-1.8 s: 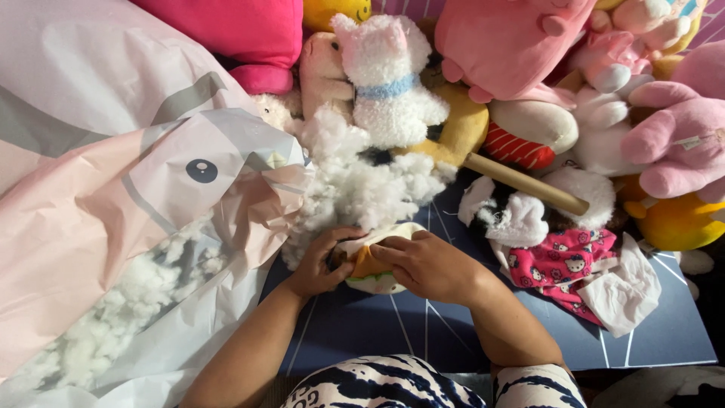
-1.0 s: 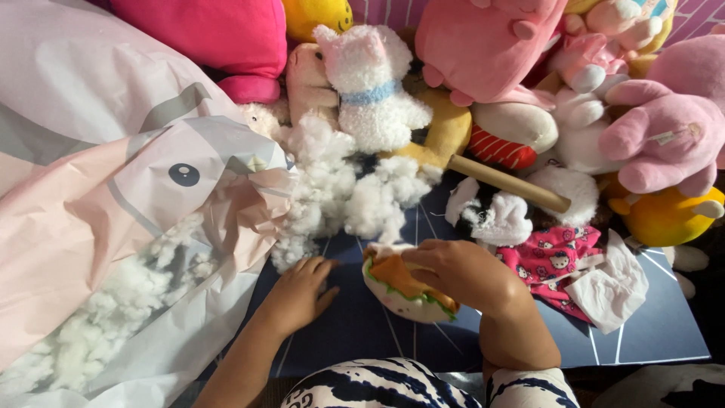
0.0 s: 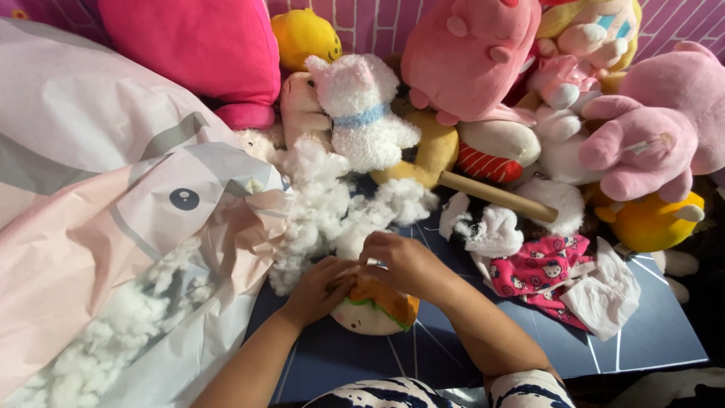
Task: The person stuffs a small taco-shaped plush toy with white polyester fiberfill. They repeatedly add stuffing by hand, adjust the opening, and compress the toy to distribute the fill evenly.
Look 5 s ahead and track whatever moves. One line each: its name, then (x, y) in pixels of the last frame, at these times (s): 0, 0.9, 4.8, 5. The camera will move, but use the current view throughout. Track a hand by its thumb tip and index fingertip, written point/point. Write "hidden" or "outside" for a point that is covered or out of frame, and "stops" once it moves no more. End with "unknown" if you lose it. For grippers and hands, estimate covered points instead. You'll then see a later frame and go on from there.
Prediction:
right hand: (361, 270)/(361, 263) (375, 254)/(365, 231) unknown

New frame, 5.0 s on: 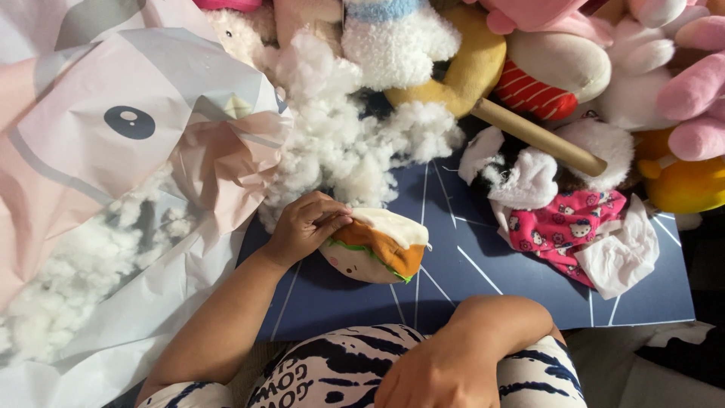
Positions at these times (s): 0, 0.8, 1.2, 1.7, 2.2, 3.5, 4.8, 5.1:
taco-shaped plush toy: (375, 246) (371, 247) (373, 247) (362, 254) stops
small tuft of white fiberfill: hidden (365, 183) (369, 181) (337, 220) (352, 213) (340, 249) hidden hidden
small tuft of white fiberfill: hidden hidden hidden hidden hidden hidden (431, 137) (414, 154)
left hand: (349, 217)/(349, 209) (350, 220)/(349, 212) (357, 227)/(347, 222) (334, 216)/(336, 208) (337, 212)/(336, 218) (340, 225)/(339, 229) (331, 216)/(334, 221) (331, 216)/(333, 222)
right hand: outside (378, 192)/(376, 176) (393, 178)/(387, 175) (350, 235)/(340, 235) (362, 210)/(345, 204) (327, 271)/(345, 250) (423, 185)/(419, 158) (408, 164)/(400, 150)

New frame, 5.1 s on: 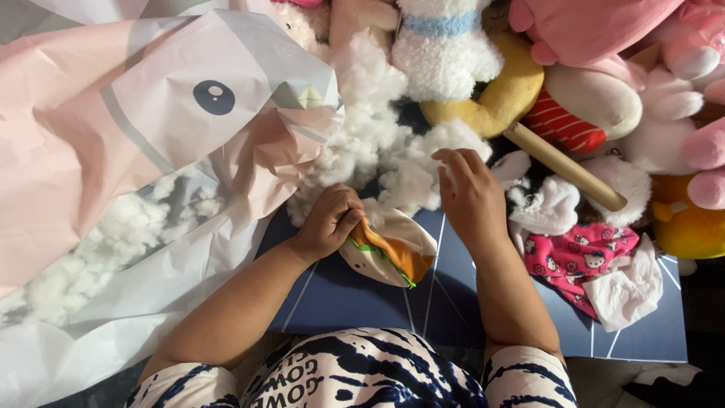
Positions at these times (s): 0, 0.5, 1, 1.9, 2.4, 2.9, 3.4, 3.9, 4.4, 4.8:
taco-shaped plush toy: (387, 245) (380, 250) (373, 255) (372, 253) (382, 244) (374, 251) (375, 250) (371, 252) (382, 247) (377, 254)
small tuft of white fiberfill: (446, 161) (382, 212) hidden hidden hidden hidden hidden hidden hidden hidden
small tuft of white fiberfill: hidden hidden hidden hidden (386, 189) (364, 238) (368, 231) hidden hidden hidden
large clump of white fiberfill: hidden hidden hidden hidden hidden hidden hidden (412, 190) (406, 185) (378, 209)
left hand: (362, 210)/(361, 216) (359, 207)/(358, 213) (364, 213)/(361, 219) (364, 214)/(362, 219) (355, 203)/(358, 212) (355, 204)/(357, 214) (346, 198)/(350, 208) (340, 193)/(345, 208) (365, 212)/(348, 227) (353, 205)/(344, 222)
right hand: (441, 170)/(435, 156) (384, 216)/(381, 194) (360, 239)/(350, 236) (343, 285)/(364, 262) (396, 195)/(382, 184) (371, 234)/(353, 226) (366, 216)/(366, 213) (355, 237)/(348, 237) (403, 177)/(394, 172) (365, 236)/(374, 188)

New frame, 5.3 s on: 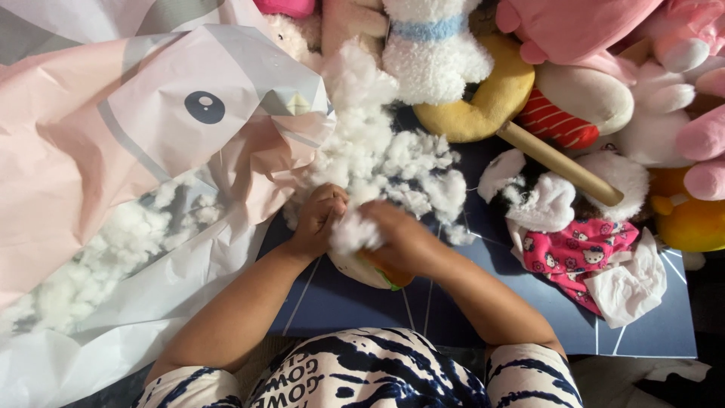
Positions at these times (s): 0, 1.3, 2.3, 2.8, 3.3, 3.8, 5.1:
taco-shaped plush toy: (369, 261) (380, 243) (373, 255) (369, 252) (370, 250) (373, 240) (370, 239)
large clump of white fiberfill: (355, 232) (338, 248) (350, 262) (356, 237) (349, 240) hidden (340, 272)
left hand: (340, 203)/(334, 222) (335, 194)/(334, 229) (351, 220)/(342, 240) (334, 207)/(330, 238) (334, 206)/(334, 243) (336, 205)/(329, 237) (353, 219)/(334, 246)
right hand: (357, 253)/(361, 217) (352, 276)/(337, 233) (363, 262)/(336, 239) (377, 230)/(353, 212) (348, 231)/(342, 226) (347, 247)/(333, 238) (337, 281)/(342, 263)

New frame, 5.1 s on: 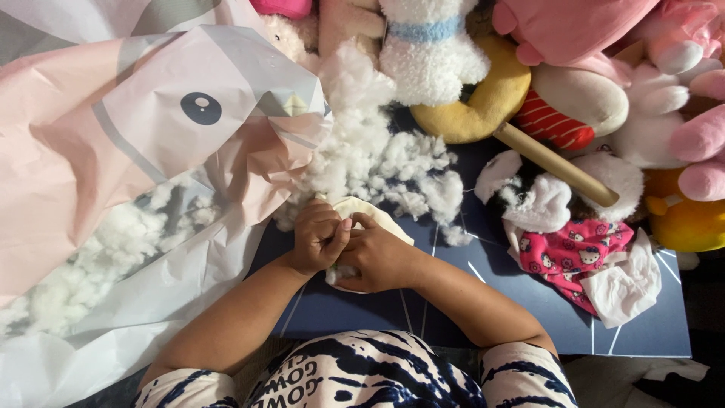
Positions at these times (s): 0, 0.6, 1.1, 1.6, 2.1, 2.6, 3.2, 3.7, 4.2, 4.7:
taco-shaped plush toy: (367, 240) (376, 257) (376, 258) (378, 260) (377, 265) (377, 268) (374, 271) (378, 271) (379, 273) (378, 277)
large clump of white fiberfill: (338, 273) (369, 217) (377, 215) (377, 210) (366, 224) hidden hidden hidden hidden hidden
left hand: (350, 220)/(331, 247) (370, 227)/(364, 221) (366, 251)/(358, 254) (364, 237)/(353, 244) (363, 231)/(351, 241) (353, 218)/(347, 235) (354, 215)/(338, 236) (362, 225)/(351, 236) (365, 225)/(337, 239) (361, 238)/(361, 238)
right hand: (334, 282)/(340, 264) (376, 205)/(373, 230) (379, 196)/(381, 218) (383, 192)/(379, 206) (355, 223)/(356, 226) (364, 238)/(357, 229) (353, 277)/(368, 256) (355, 246)/(372, 246) (357, 259)/(374, 249) (358, 236)/(362, 232)

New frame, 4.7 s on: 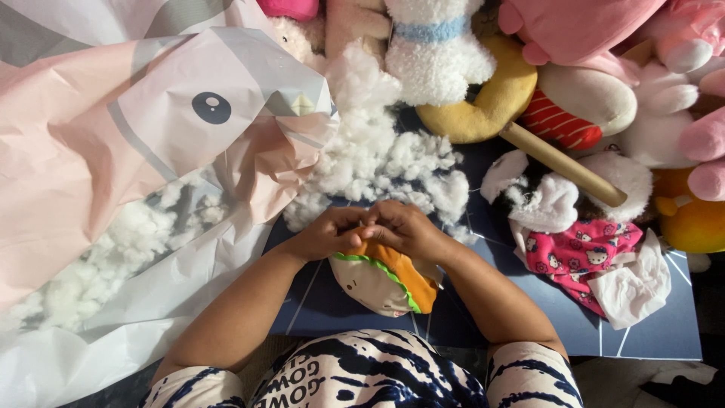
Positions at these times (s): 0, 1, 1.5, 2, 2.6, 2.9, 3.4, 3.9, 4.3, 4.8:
taco-shaped plush toy: (383, 275) (377, 261) (384, 273) (380, 261) (380, 267) stops
left hand: (366, 237)/(366, 236) (349, 202)/(335, 230) (365, 222)/(359, 232) (362, 220)/(342, 228) (361, 216)/(353, 237) (365, 220)/(350, 241) (359, 215)/(350, 237) (359, 213)/(354, 238) (367, 226)/(369, 228) (366, 220)/(345, 244)
right hand: (363, 234)/(367, 230) (364, 223)/(362, 220) (369, 218)/(366, 234) (363, 229)/(370, 217) (364, 228)/(368, 227) (361, 242)/(373, 231) (360, 258)/(372, 240) (360, 254)/(371, 237) (362, 248)/(372, 232) (357, 247)/(368, 233)

